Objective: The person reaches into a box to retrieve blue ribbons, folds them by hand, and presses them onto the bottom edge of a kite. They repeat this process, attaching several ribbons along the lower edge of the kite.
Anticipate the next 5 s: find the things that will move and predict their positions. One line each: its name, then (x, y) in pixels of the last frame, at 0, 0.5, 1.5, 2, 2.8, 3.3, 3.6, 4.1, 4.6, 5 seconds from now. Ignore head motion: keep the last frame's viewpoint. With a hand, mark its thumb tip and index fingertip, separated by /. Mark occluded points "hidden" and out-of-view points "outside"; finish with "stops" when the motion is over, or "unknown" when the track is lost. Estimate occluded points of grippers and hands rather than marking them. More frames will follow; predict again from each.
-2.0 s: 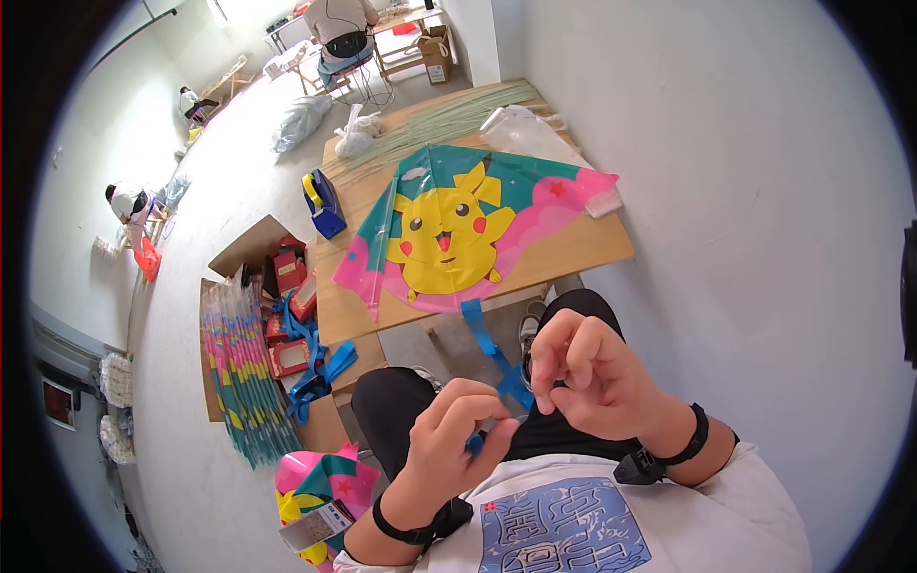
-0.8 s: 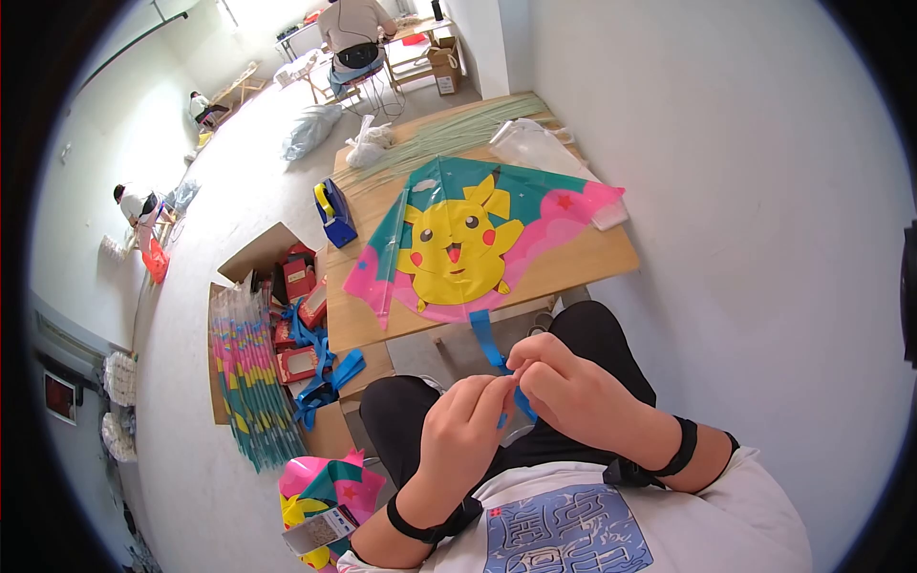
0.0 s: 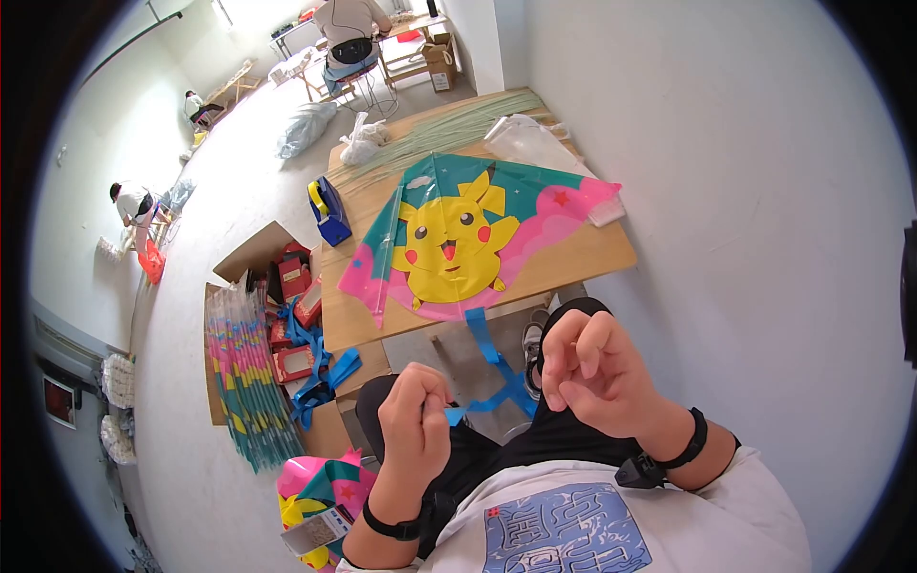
blue ribbon: (466, 413) (480, 397) (487, 403) (449, 410) (490, 385) (489, 358) (489, 350) (527, 325) (518, 319) (517, 318)
left hand: (434, 397)/(437, 400) (514, 437)/(529, 426) (470, 365)/(483, 335) (407, 376)/(427, 350) (482, 360)/(500, 335) (465, 331)/(471, 348) (473, 328)/(478, 343) (315, 240)/(324, 245) (307, 212)/(325, 222) (307, 217)/(327, 221)
right hand: (561, 395)/(590, 368) (550, 411)/(576, 386) (498, 421)/(495, 408) (539, 364)/(517, 333) (492, 405)/(490, 396) (500, 373)/(495, 380) (498, 355)/(495, 358) (541, 331)/(540, 328) (531, 325)/(530, 322) (529, 325)/(529, 321)

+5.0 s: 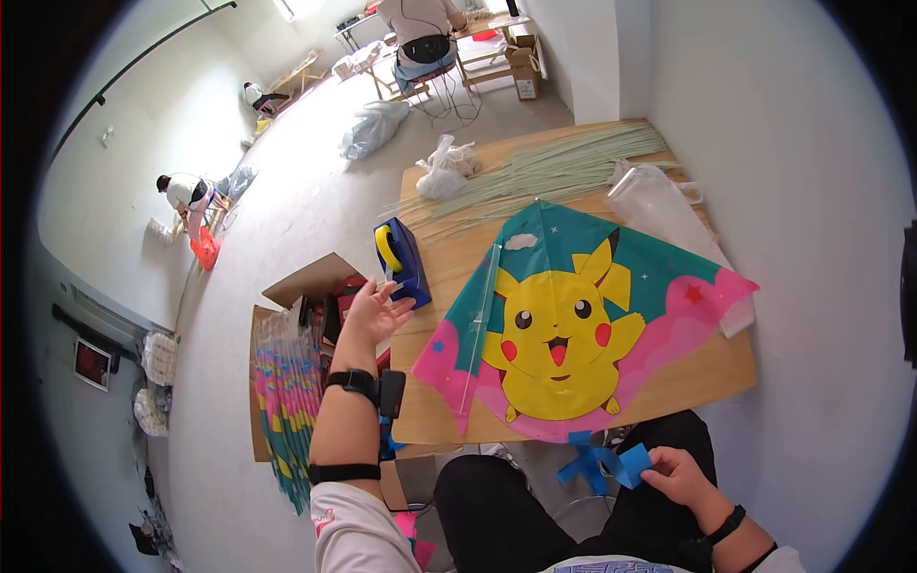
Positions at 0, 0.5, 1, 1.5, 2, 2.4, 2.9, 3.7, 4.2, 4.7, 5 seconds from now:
blue ribbon: (630, 466) (629, 468) (633, 464) (654, 557) outside outside outside outside outside stops
piece of clear tape: hidden (398, 295) (472, 363) (604, 555) outside outside outside outside outside outside outside
left hand: (373, 279)/(400, 285) (400, 294)/(407, 299) (450, 382)/(475, 369) (593, 567)/(599, 547) outside outside outside/(578, 563) outside outside outside outside
right hand: (643, 477)/(643, 471) (642, 479)/(642, 473) (643, 474)/(641, 467) (663, 567)/(646, 551) outside outside outside outside outside outside outside

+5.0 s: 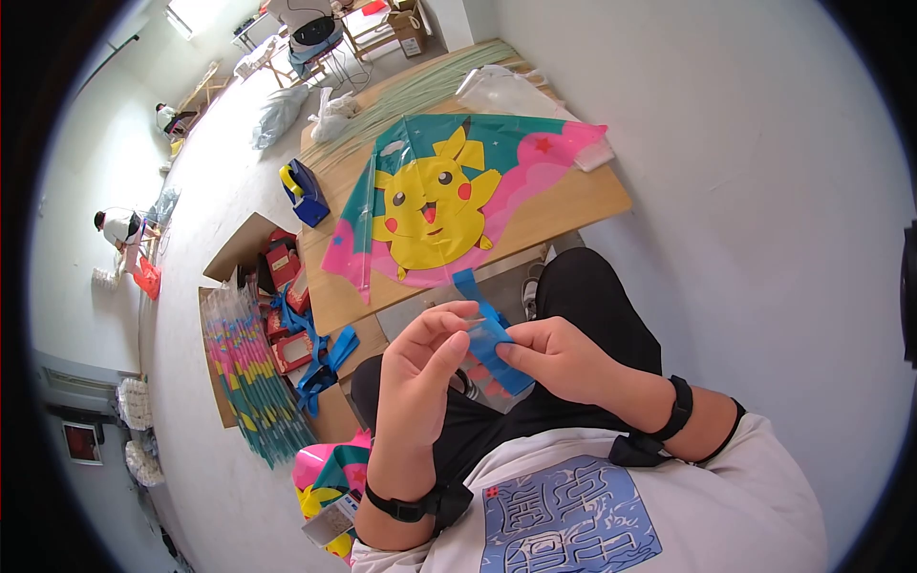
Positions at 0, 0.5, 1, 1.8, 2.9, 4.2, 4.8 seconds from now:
left hand: (460, 338)/(463, 330) (462, 341)/(463, 331) (461, 335)/(461, 328) (454, 336)/(457, 335) (455, 329)/(466, 328) (485, 355)/(466, 324) (463, 337)/(450, 326)
right hand: (499, 350)/(478, 358) (498, 352)/(476, 361) (498, 353)/(476, 362) (496, 355)/(471, 364) (500, 352)/(480, 365) (498, 362)/(485, 366) (496, 356)/(501, 357)

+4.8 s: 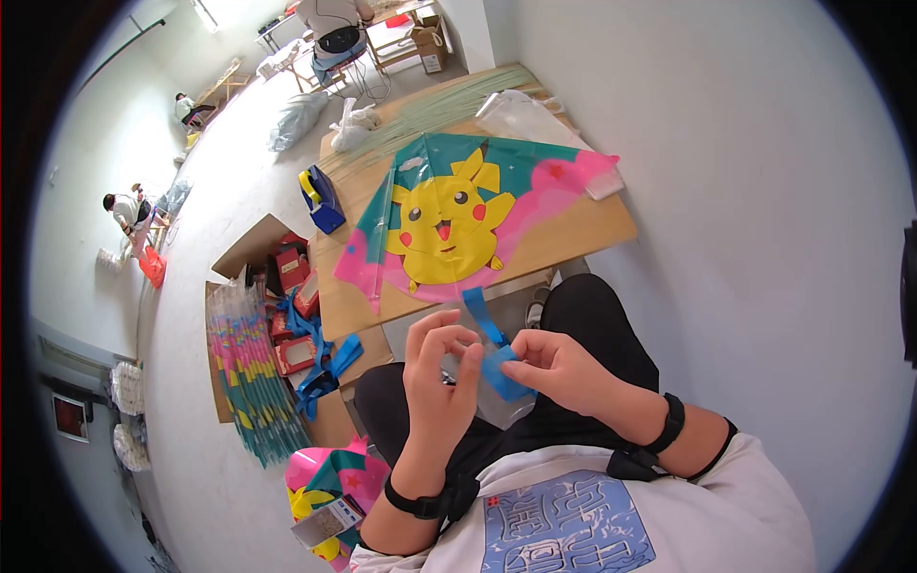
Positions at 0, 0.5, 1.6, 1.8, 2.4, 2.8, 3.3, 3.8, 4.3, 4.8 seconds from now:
blue ribbon: (503, 374) (522, 350) (552, 326) (551, 323) (547, 309) (499, 318) (474, 327) (453, 319) (454, 313) (455, 307)
piece of clear tape: (491, 354) (521, 327) (555, 303) (554, 299) (548, 285) (490, 294) (464, 303) (442, 304) (445, 294) (447, 289)
left hand: (477, 348)/(466, 337) (452, 336)/(453, 301) (366, 246)/(352, 239) (356, 246)/(344, 244) (345, 245)/(339, 249) (424, 280)/(429, 274) (443, 288)/(456, 268) (442, 304)/(438, 297) (441, 290)/(438, 285) (445, 283)/(441, 279)
right hand: (506, 368)/(511, 370) (527, 340)/(526, 344) (561, 322)/(560, 323) (561, 319)/(559, 321) (556, 305)/(555, 309) (500, 312)/(499, 318) (471, 319)/(472, 326) (455, 321)/(458, 325) (456, 315)/(459, 322) (456, 313)/(460, 322)

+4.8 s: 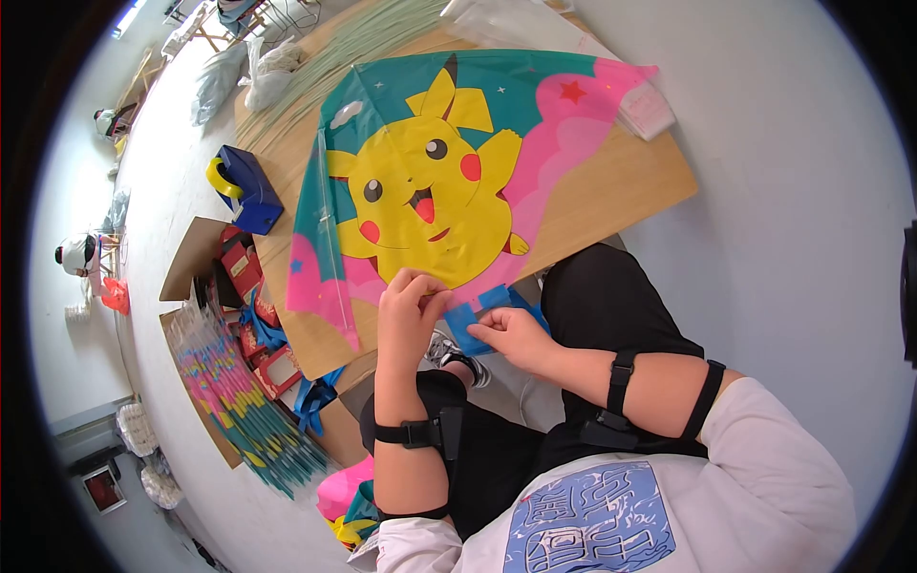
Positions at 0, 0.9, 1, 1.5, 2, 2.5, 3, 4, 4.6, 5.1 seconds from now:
blue ribbon: (468, 328) (468, 327) (469, 327) (468, 326) (465, 324) (499, 328) (516, 331) stops
left hand: (447, 295)/(440, 291) (445, 293)/(435, 293) (447, 296)/(436, 296) (448, 294)/(427, 291) (430, 298)/(424, 283) (456, 343)/(458, 299) (359, 337)/(322, 328) (391, 351)/(366, 340) (217, 370)/(236, 369) (272, 360)/(251, 353)

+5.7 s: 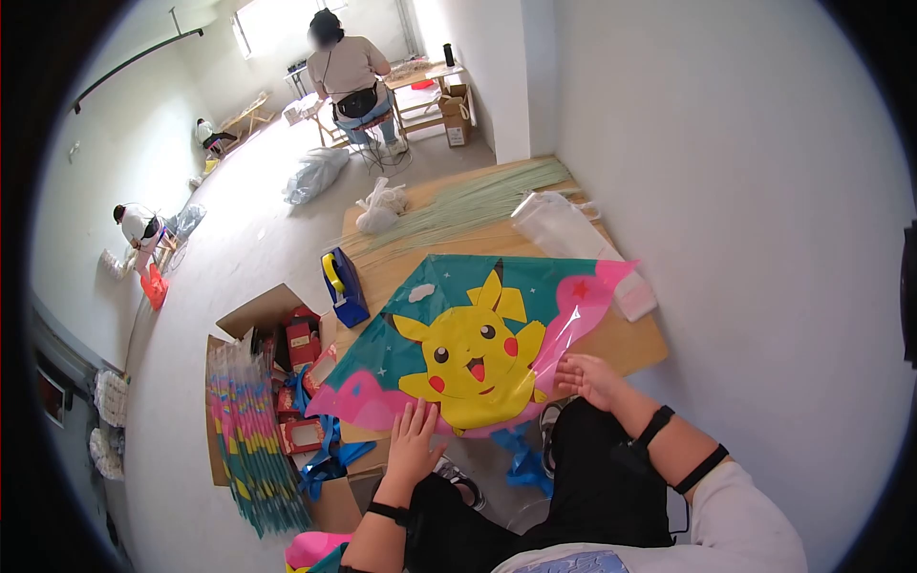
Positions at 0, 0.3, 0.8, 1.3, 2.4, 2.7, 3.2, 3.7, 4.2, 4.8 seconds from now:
Pikachu kite: (476, 344) (474, 347) (477, 346) (496, 324) stops
left hand: (444, 446)/(434, 407) (446, 447)/(434, 406) (459, 446)/(443, 407) (488, 429)/(474, 390) (431, 446)/(408, 422) (422, 444)/(400, 424) (312, 466)/(309, 463) (359, 457)/(356, 453) (326, 441)/(319, 431) (317, 440)/(316, 439)
right hand: (569, 360)/(561, 358) (599, 284)/(594, 282) (607, 230)/(601, 232) (581, 236)/(582, 214) (532, 421)/(518, 390) (533, 411)/(522, 385) (561, 437)/(552, 435) (568, 424)/(570, 433) (570, 418)/(571, 426) (561, 420)/(569, 429)

